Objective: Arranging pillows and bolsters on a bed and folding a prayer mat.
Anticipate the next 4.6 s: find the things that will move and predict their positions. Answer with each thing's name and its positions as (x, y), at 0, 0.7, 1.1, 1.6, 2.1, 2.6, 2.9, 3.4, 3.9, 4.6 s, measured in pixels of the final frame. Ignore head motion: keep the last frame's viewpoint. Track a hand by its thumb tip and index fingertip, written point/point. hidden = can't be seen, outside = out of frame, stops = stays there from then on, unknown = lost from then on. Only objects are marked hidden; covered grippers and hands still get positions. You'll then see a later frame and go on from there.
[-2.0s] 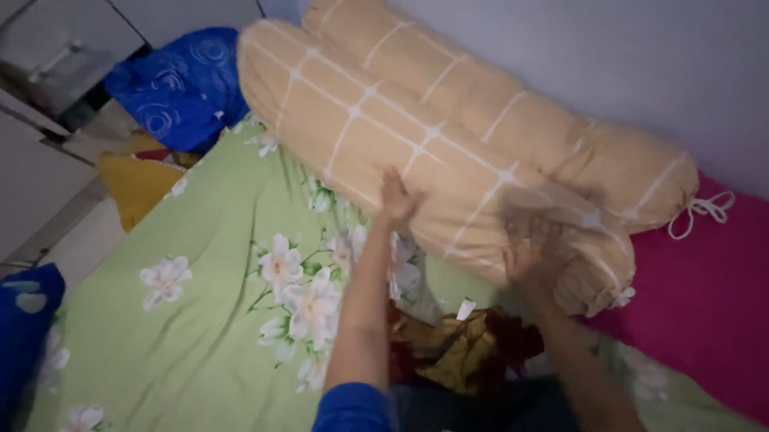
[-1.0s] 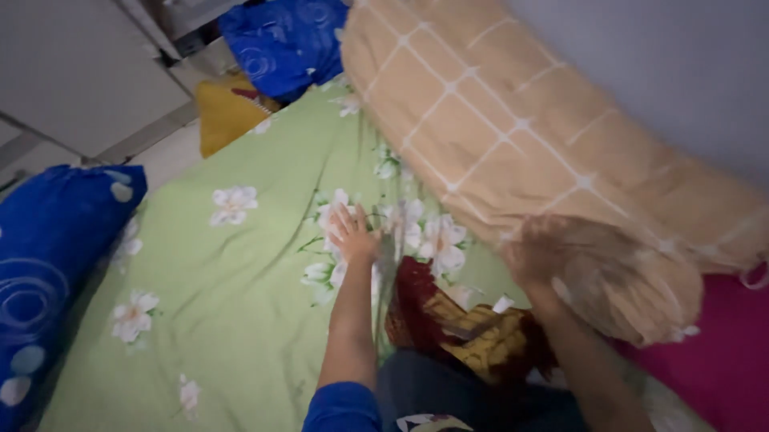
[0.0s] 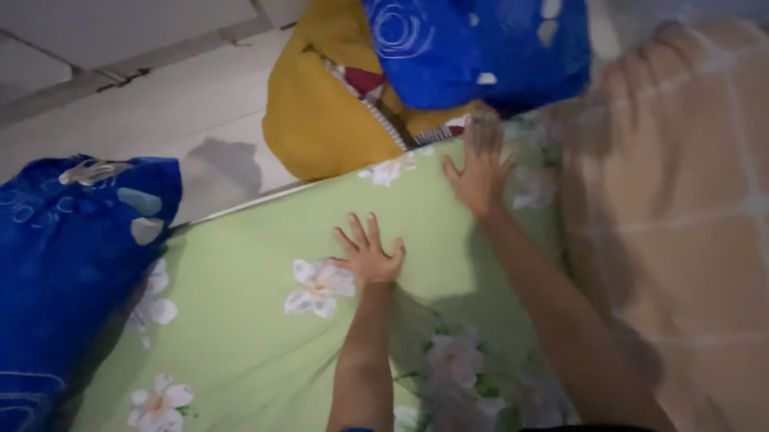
blue patterned pillow: (478, 42) (475, 13) (489, 15) (443, 142) (431, 288) (456, 414) outside outside outside outside
left hand: (399, 243)/(370, 216) (403, 243)/(375, 216) (403, 238)/(375, 211) (383, 230)/(344, 204) (401, 340)/(370, 309) (390, 364)/(393, 332) outside/(409, 407) outside (457, 422)/(518, 408) (472, 315)/(463, 310)
right hand: (442, 164)/(471, 123) (460, 105)/(454, 85) (520, 116)/(521, 103) (513, 239)/(509, 227) (495, 314)/(485, 302) (526, 403)/(514, 389) outside outside outside outside

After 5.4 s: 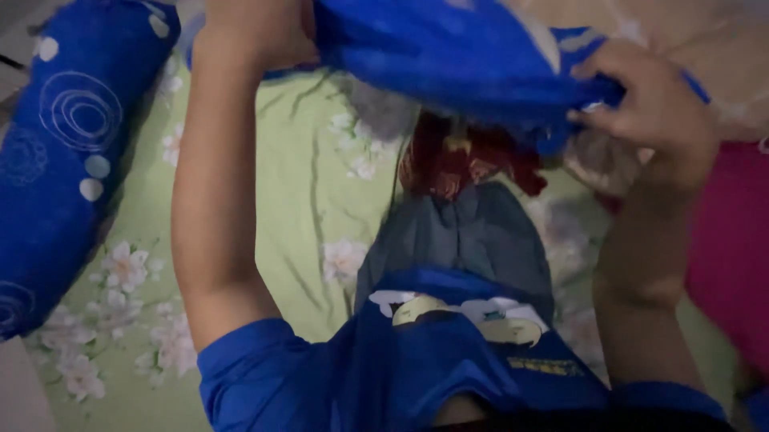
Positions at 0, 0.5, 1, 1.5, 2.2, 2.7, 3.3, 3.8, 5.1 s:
blue patterned pillow: (445, 54) (426, 172) (442, 161) (460, 112) (478, 203) (456, 186) (457, 179) (565, 129) outside
left hand: (300, 49)/(299, 23) (332, 140)/(301, 101) (315, 158)/(270, 157) (285, 112)/(282, 108) (295, 121)/(286, 107) (331, 147)/(296, 128) (314, 142)/(283, 112) (307, 54)/(283, 7) (708, 96)/(702, 40)
right hand: (596, 108)/(598, 62) (527, 136)/(537, 104) (533, 143)/(547, 124) (572, 80)/(607, 47) (572, 168)/(575, 147) (522, 194)/(579, 185) (531, 183)/(566, 156) (666, 154)/(707, 116) outside

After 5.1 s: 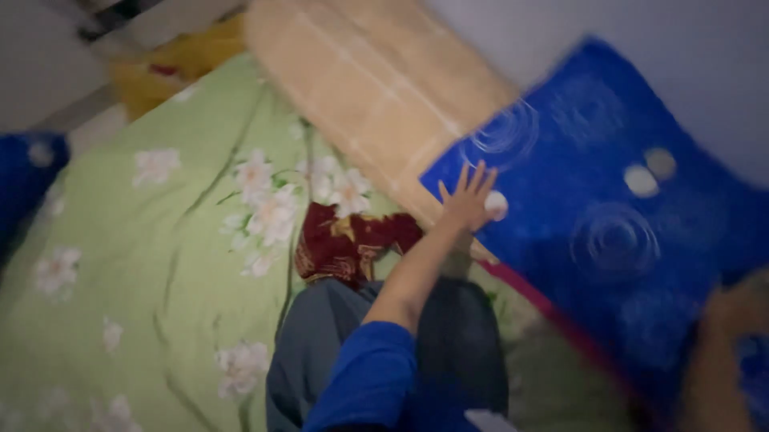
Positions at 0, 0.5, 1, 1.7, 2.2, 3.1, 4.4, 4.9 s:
blue patterned pillow: (625, 216) (542, 209) stops
yellow-backed Mickey Mouse pillow: (171, 70) (171, 70) (171, 70) (171, 70) (162, 70) (127, 106) (229, 214) (266, 246)
left hand: (501, 202)/(486, 162) (312, 207)/(288, 190) (235, 200)/(208, 191) (234, 193)/(211, 184) (225, 189)/(198, 178) (229, 197)/(182, 182) (252, 268)/(208, 266) (209, 320)/(181, 323)
right hand: (711, 274)/(760, 269) (425, 168)/(446, 130) (287, 178)/(287, 147) (180, 115)/(186, 84) (182, 112)/(185, 103) (236, 186)/(246, 184) (354, 267)/(342, 257) (487, 248)/(483, 237)

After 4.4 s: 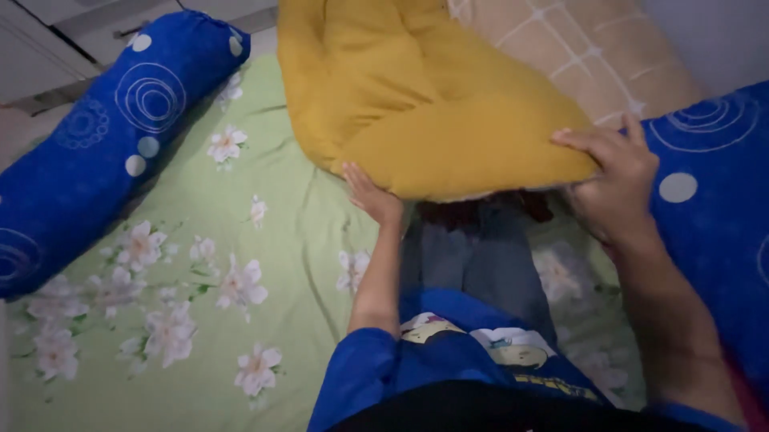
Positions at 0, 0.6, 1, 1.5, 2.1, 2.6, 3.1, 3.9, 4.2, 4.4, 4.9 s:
yellow-backed Mickey Mouse pillow: (421, 102) (448, 137) (416, 245) (419, 178) (392, 198) (388, 194) (421, 247) (412, 238) (426, 249) (431, 256) (468, 206)
left hand: (386, 175)/(355, 158) (344, 205)/(323, 198) (213, 350)/(216, 335) (203, 126)/(219, 128) (273, 267)/(240, 276) (320, 276)/(302, 268) (239, 329)/(224, 306) (272, 248)/(260, 236) (291, 265)/(304, 269) (301, 268)/(301, 274) (302, 205)/(295, 206)
right hand: (559, 158)/(559, 143) (695, 179)/(703, 163) unknown

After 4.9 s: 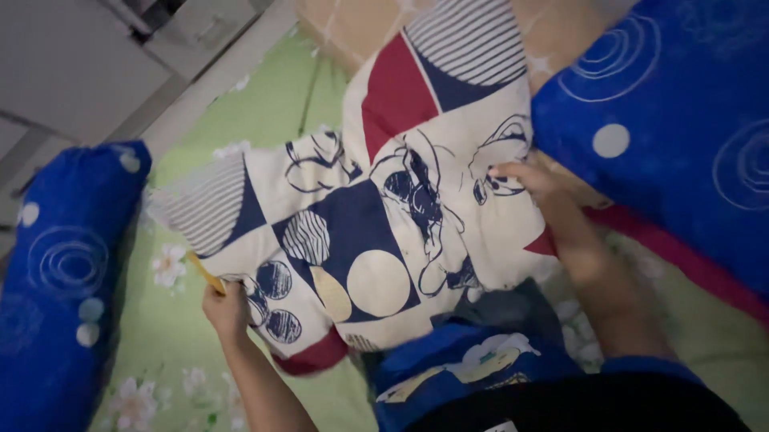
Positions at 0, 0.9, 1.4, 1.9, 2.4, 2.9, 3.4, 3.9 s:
yellow-backed Mickey Mouse pillow: (373, 216) outside outside outside outside stops
blue patterned bolster: (58, 306) (58, 306) (58, 306) (58, 306) (58, 306) (58, 306) (58, 306) outside
left hand: (233, 277)/(230, 280) outside outside outside outside (161, 209)/(125, 198) (119, 289)/(96, 295) (159, 287)/(162, 288)
right hand: (494, 173)/(491, 164) outside outside outside outside (204, 126)/(176, 79) (180, 221)/(140, 192) (204, 207)/(162, 178)

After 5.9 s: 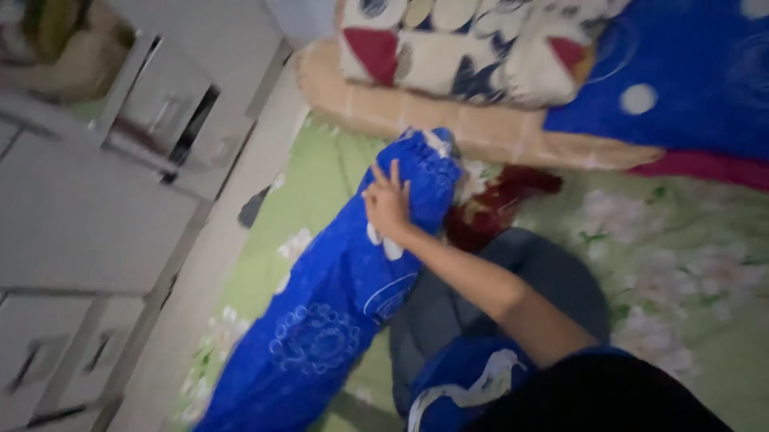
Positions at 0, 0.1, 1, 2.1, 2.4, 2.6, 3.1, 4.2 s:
blue patterned bolster: (318, 312) (324, 277) outside outside outside hidden hidden hidden
maroon and gold prayer mat: (495, 206) (495, 206) (495, 206) (495, 206) (495, 206) (495, 206) (497, 217) (471, 189)
right hand: (364, 194)/(370, 196) (402, 154)/(412, 163) outside outside (660, 25)/outside (603, 95)/(643, 67) (514, 226)/(532, 213) (502, 240)/(509, 197)

